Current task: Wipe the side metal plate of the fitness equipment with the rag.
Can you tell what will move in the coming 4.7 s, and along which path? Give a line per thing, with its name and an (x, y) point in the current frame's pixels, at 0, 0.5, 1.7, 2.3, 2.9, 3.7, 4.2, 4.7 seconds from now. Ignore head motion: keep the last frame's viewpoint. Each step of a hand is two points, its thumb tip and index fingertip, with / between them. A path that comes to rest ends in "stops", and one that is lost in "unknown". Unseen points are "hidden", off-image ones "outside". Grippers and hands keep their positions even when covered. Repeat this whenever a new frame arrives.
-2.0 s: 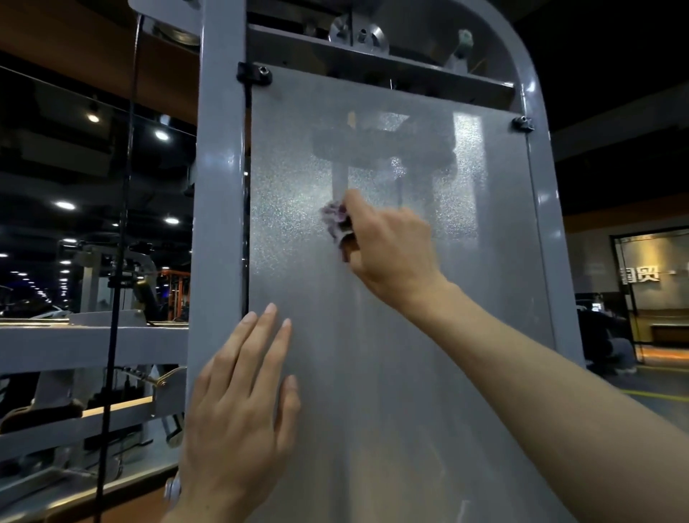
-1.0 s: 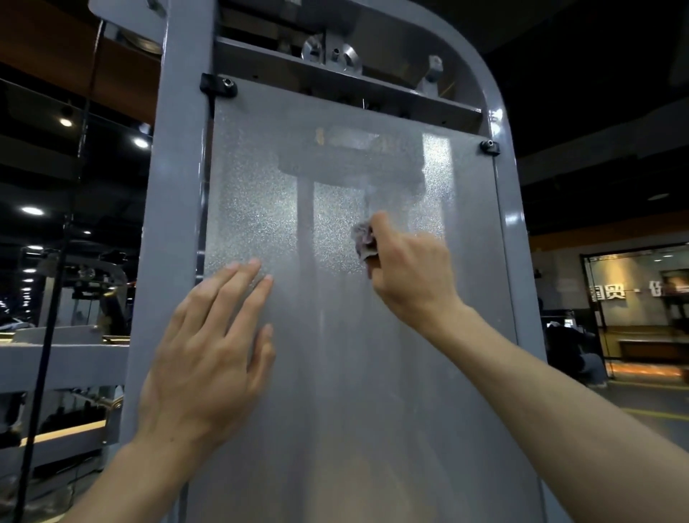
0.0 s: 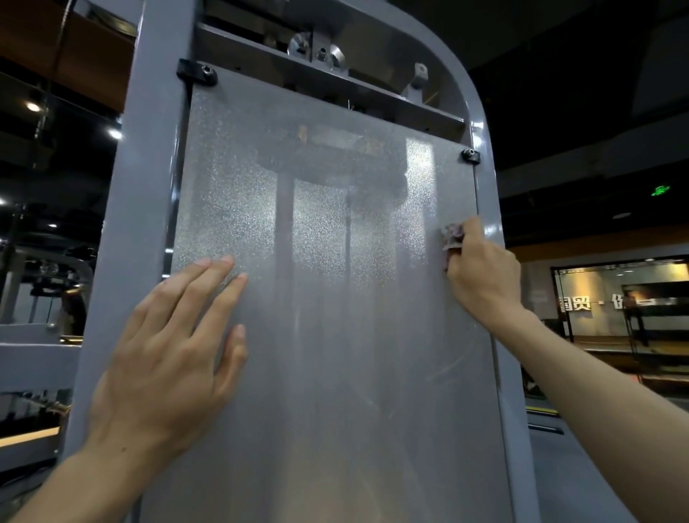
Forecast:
small purple-gray rag: (453, 239) (474, 261) (470, 289) (460, 293) (416, 306) (298, 300) (215, 263) (183, 259)
left hand: (235, 321)/(233, 272) (232, 321)/(233, 273) (233, 320)/(232, 272) (230, 322)/(229, 272) (203, 349)/(206, 291) (190, 374)/(191, 327) (168, 381)/(176, 372) (161, 383)/(173, 378)
right hand: (456, 244)/(462, 237) (474, 266)/(483, 256) (473, 297)/(474, 290) (469, 302)/(467, 286) (431, 310)/(428, 299) (313, 308)/(318, 291) (237, 272)/(236, 250) (169, 248)/(200, 242)

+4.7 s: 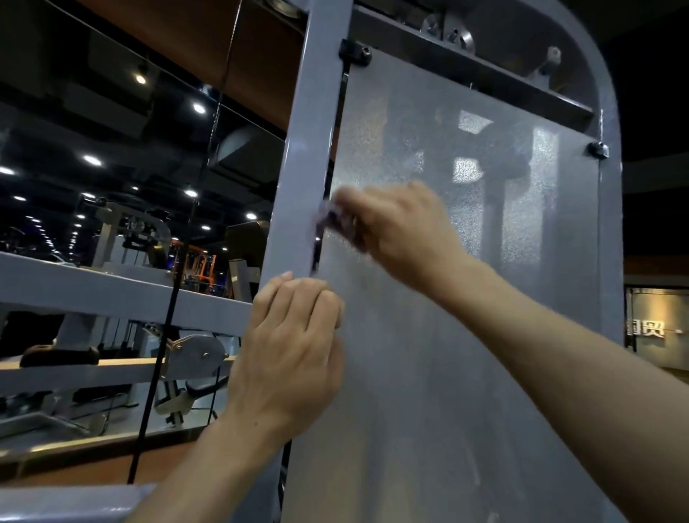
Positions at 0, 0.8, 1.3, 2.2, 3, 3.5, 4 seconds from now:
small purple-gray rag: (339, 222) (349, 296) (426, 288) (528, 309) (574, 326) (600, 335) (597, 347)
left hand: (319, 325)/(329, 323) (326, 332)/(325, 303) (327, 334)/(335, 304) (355, 329)/(365, 281) (354, 327)/(364, 281) stops
right hand: (338, 211)/(348, 209) (360, 303)/(363, 283) (432, 300)/(439, 281) (535, 320)/(540, 305) (589, 330)/(592, 321) (612, 341)/(617, 333) (609, 358)/(608, 347)

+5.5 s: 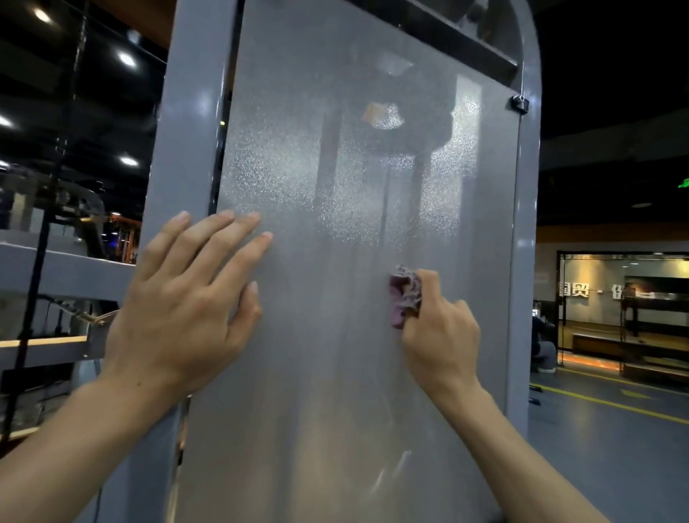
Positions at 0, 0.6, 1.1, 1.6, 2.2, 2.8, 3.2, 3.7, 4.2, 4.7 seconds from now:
small purple-gray rag: (405, 294) (369, 282) (250, 308) (232, 374) (239, 359) (238, 246) (227, 260) (231, 265) (213, 323) (222, 309)
left hand: (247, 273)/(255, 227) (214, 278)/(242, 222) (191, 281)/(237, 230) (201, 312)/(227, 254) (215, 340)/(243, 269) (179, 505)/(218, 416) (176, 519)/(224, 430) (178, 513)/(221, 423) (181, 510)/(218, 403) (191, 502)/(219, 400)
right hand: (423, 316)/(418, 288) (379, 300)/(378, 274) (275, 314)/(269, 297) (238, 334)/(232, 332) (244, 321)/(239, 313) (251, 243)/(248, 221) (235, 254)/(239, 243) (239, 263)/(244, 254) (234, 332)/(226, 309) (244, 321)/(237, 294)

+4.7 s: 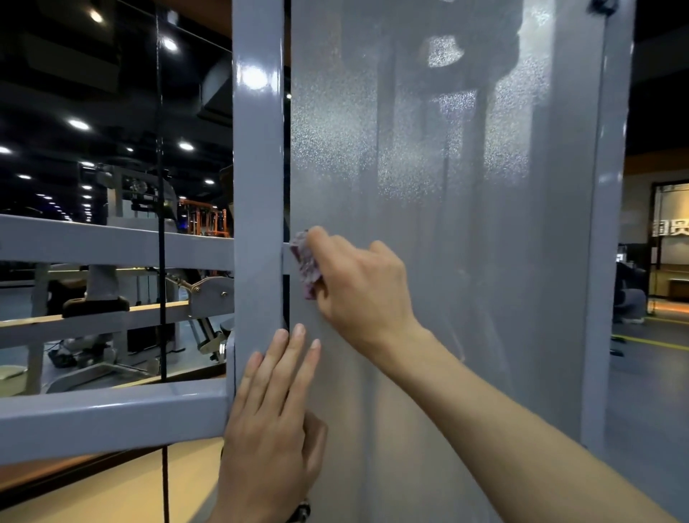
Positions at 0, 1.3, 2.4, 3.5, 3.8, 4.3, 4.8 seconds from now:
small purple-gray rag: (306, 262) (445, 261) (423, 254) (511, 254) (479, 256) (481, 259) (519, 256)
left hand: (300, 414)/(310, 338) (321, 400)/(316, 341) (330, 350)/(335, 302) (330, 350)/(334, 302) (333, 347)/(333, 300) (326, 319)/(331, 274) (328, 319)/(332, 274)
right hand: (324, 271)/(317, 247) (450, 272)/(453, 257) (417, 277)/(439, 244) (501, 264)/(526, 245) (487, 281)/(498, 251) (486, 281)/(498, 254) (523, 277)/(538, 253)

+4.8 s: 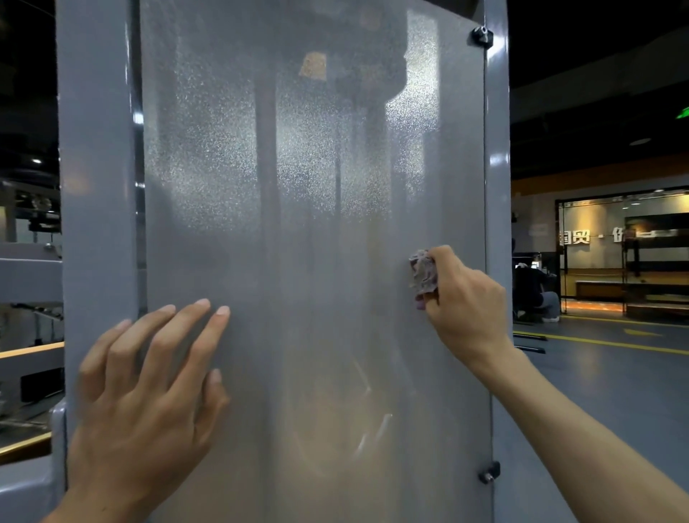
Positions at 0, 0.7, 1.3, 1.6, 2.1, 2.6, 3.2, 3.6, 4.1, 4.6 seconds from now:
small purple-gray rag: (423, 276) (431, 279) (461, 280) (480, 270) (499, 270) (475, 325) (482, 303) (481, 297) outside outside
left hand: (203, 364)/(208, 309) (202, 365)/(209, 310) (202, 365)/(208, 310) (202, 365)/(210, 310) (205, 366)/(210, 311) (205, 364)/(211, 310) (203, 364)/(210, 309) (206, 364)/(212, 308) (234, 425)/(246, 379) outside
right hand: (429, 297)/(438, 272) (435, 294)/(442, 272) (456, 291)/(474, 276) (476, 276)/(493, 265) (498, 280)/(502, 260) (487, 336)/(475, 306) (484, 314)/(475, 289) (482, 304)/(474, 284) (366, 520)/(383, 519) outside

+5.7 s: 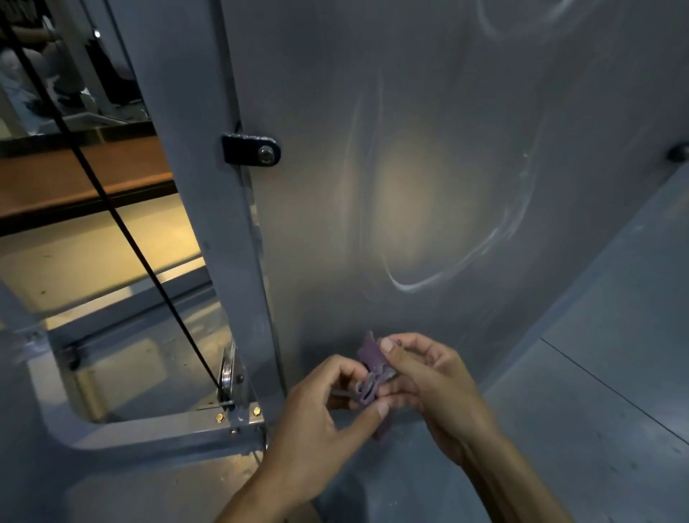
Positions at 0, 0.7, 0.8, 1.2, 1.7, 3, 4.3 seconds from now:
small purple-gray rag: (374, 374) (340, 410) (342, 407) (354, 420) (399, 368) outside outside
left hand: (386, 406)/(371, 389) (338, 379)/(332, 366) (337, 382)/(326, 362) (357, 420)/(351, 368) (395, 377)/(392, 355) outside outside
right hand: (384, 343)/(377, 351) (348, 403)/(337, 393) (349, 399)/(342, 391) (367, 404)/(375, 386) (401, 391)/(404, 347) outside outside

